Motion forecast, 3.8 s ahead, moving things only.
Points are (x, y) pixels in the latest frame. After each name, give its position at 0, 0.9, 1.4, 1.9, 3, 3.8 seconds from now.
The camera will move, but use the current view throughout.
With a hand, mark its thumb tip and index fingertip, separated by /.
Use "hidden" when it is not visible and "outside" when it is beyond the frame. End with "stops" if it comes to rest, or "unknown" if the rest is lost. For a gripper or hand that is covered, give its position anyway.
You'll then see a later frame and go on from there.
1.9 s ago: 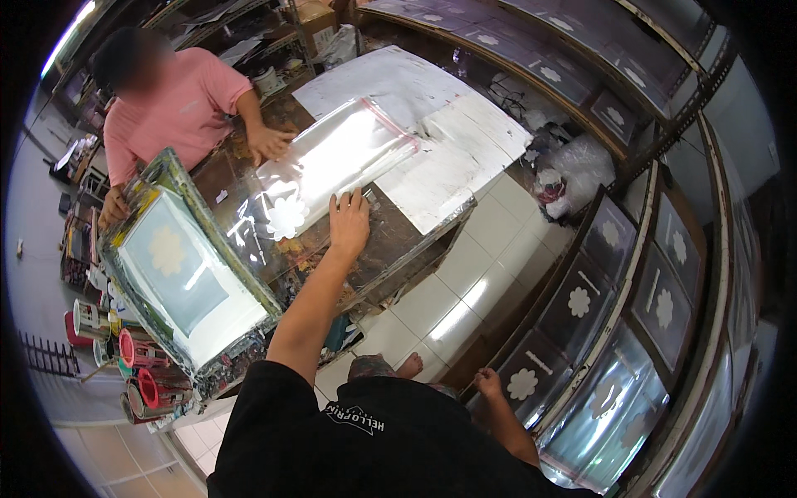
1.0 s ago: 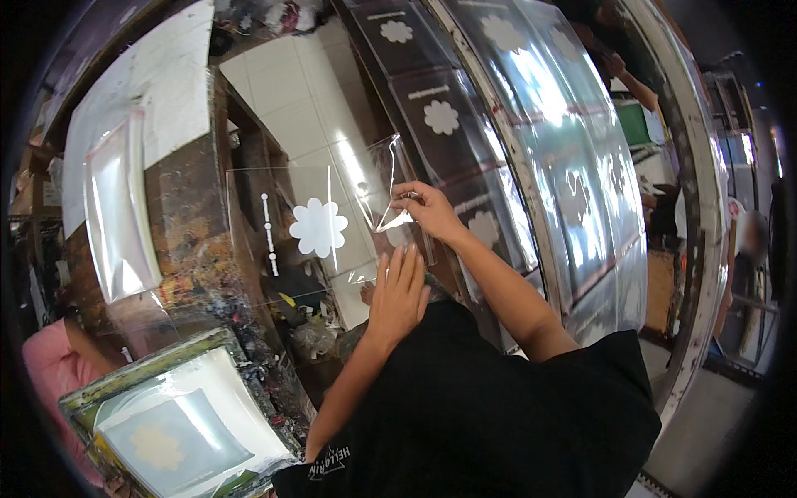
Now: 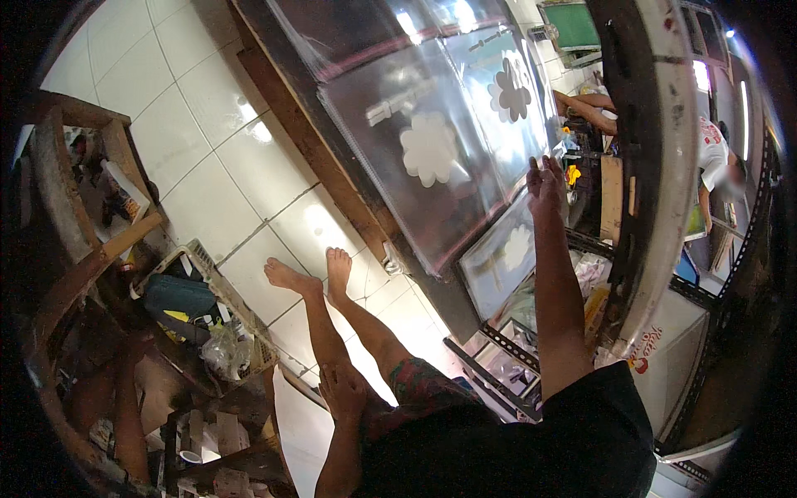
right hand: (544, 170)/(552, 157) (542, 168)/(551, 158) (442, 148)/(457, 123) (407, 148)/(430, 113) (285, 125)/(280, 115) (144, 82)/(152, 81)

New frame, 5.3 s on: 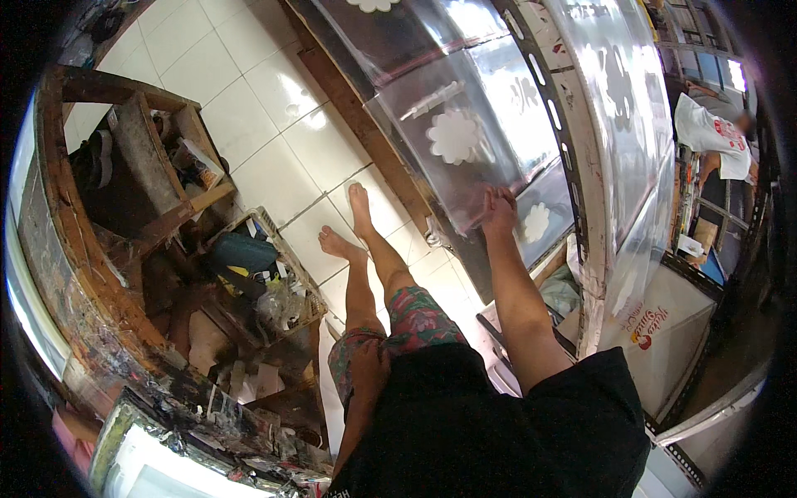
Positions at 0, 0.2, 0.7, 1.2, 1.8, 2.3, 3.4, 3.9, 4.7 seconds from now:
clear plastic bag with white flower print: hidden hidden hidden hidden hidden hidden hidden (40, 328) (185, 200)
left hand: (385, 350)/(377, 339) (385, 350)/(377, 339) (384, 345)/(377, 336) (382, 343)/(374, 333) (339, 298)/(322, 277) (120, 230)/(82, 230) unknown
right hand: (495, 197)/(505, 188) (496, 199)/(504, 193) (495, 192)/(501, 186) (474, 193)/(476, 181) (365, 206)/(365, 198) (343, 114)/(344, 113) (286, 30)/(287, 27) (281, 34)/(286, 38) (358, 148)/(333, 134)

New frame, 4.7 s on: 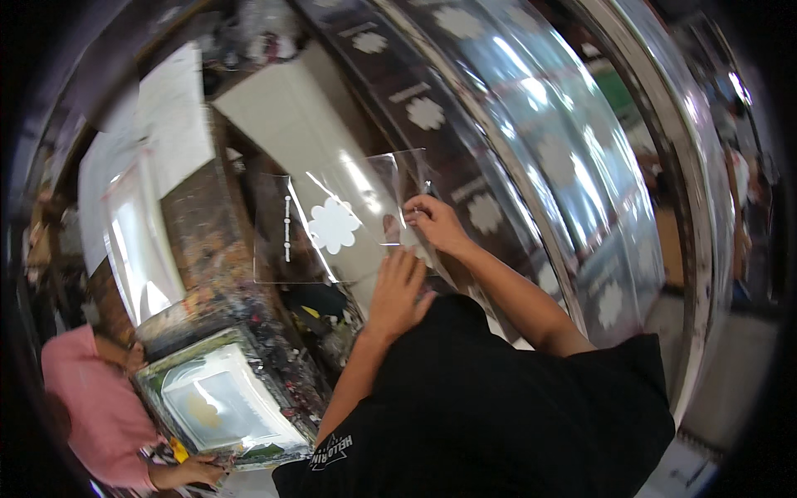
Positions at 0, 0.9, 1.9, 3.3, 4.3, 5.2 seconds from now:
clear plastic bag with white flower print: (336, 224) (521, 315) (556, 283) (541, 277) hidden hidden
left hand: (430, 292)/(421, 259) (427, 373)/(416, 361) (439, 372)/(424, 363) (439, 368)/(425, 359) (312, 172)/(308, 170) (206, 90)/(188, 92)
right hand: (419, 216)/(406, 208) (562, 292)/(560, 289) (588, 253)/(586, 251) (455, 311)/(452, 312) (394, 171)/(395, 171) (337, 77)/(337, 79)

